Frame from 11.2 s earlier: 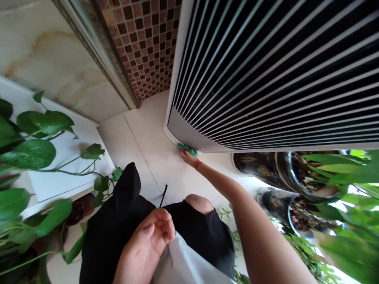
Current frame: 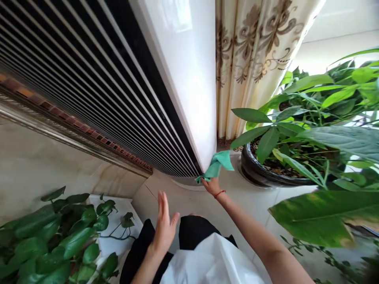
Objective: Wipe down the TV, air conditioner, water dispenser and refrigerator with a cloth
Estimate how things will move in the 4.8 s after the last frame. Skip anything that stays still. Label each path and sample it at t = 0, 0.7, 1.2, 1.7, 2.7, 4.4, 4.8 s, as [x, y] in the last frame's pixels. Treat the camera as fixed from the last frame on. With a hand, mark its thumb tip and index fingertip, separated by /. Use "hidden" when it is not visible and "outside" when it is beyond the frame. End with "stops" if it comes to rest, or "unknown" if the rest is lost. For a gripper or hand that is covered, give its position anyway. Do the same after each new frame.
left hand: [173, 208]/[163, 190] outside/[152, 233] unknown

